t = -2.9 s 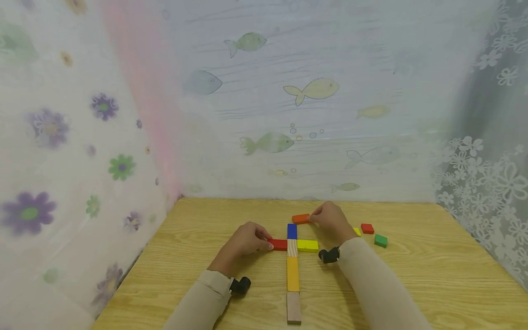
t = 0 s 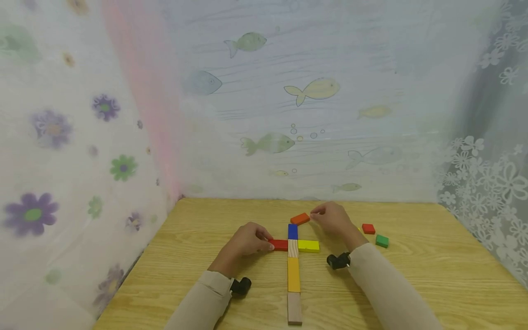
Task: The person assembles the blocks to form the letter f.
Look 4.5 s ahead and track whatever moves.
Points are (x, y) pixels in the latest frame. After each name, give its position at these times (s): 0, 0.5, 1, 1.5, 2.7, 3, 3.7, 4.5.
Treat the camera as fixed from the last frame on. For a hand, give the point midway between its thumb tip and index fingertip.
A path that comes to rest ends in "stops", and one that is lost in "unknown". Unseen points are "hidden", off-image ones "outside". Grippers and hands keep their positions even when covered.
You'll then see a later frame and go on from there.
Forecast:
small yellow block: (357, 232) (357, 232) (357, 232) (357, 232) (357, 232) (357, 232) (350, 229) (347, 224)
right hand: (309, 215) (315, 212) (330, 210) (343, 214) (353, 227) (350, 229) (348, 230) (344, 224)

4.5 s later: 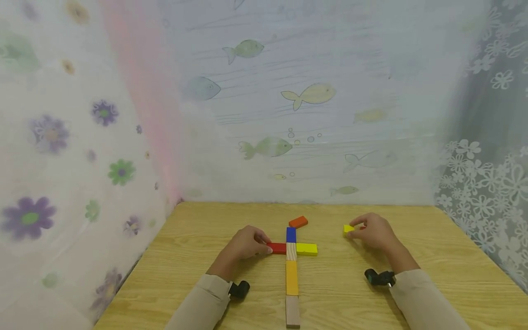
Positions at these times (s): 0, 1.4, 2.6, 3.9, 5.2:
small yellow block: (349, 229) (328, 218) (316, 219) stops
right hand: (345, 230) (325, 219) (315, 220) stops

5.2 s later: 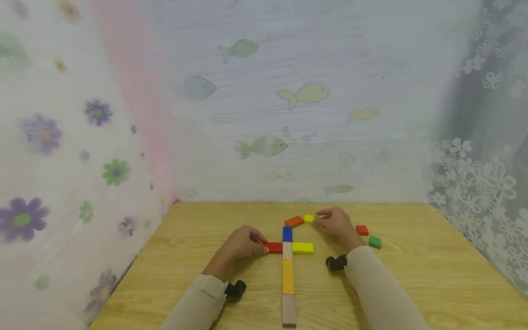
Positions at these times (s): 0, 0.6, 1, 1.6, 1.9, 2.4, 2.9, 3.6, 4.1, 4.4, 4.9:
right hand: (312, 218) (313, 216) (318, 212) (336, 209) (345, 210) (354, 215) (357, 223) stops

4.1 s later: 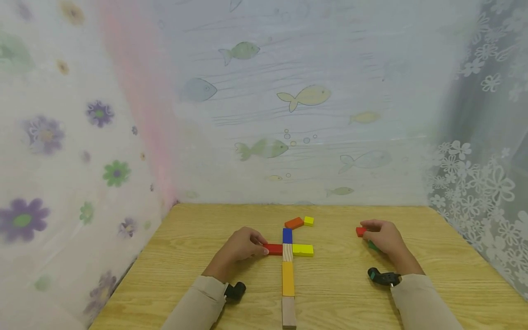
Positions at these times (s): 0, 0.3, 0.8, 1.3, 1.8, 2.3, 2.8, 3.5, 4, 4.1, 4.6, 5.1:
small red block: (362, 231) (361, 231) (361, 228) (355, 224) (351, 219) (338, 219) (331, 217) (323, 222) (321, 225) stops
right hand: (358, 230) (357, 230) (356, 227) (353, 222) (349, 217) (336, 216) (329, 215) (321, 221) (319, 224) stops

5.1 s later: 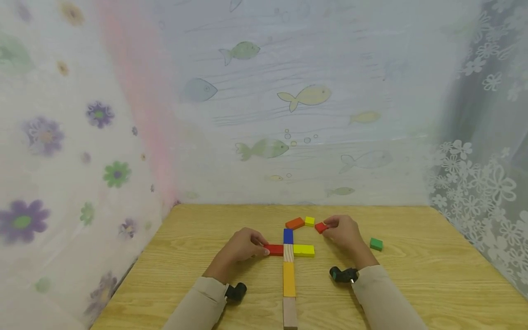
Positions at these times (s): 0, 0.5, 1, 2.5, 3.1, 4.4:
right hand: (321, 228) (320, 228) (319, 228) (326, 226) (346, 222) (374, 241)

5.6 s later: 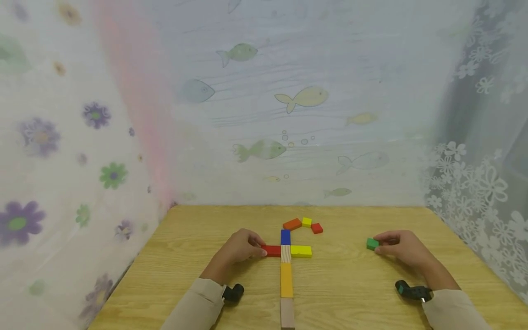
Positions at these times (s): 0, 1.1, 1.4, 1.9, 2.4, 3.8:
small green block: (372, 244) (346, 232) (337, 231) (325, 229) (320, 235) (319, 236)
right hand: (371, 244) (344, 230) (335, 229) (324, 229) (320, 234) (320, 236)

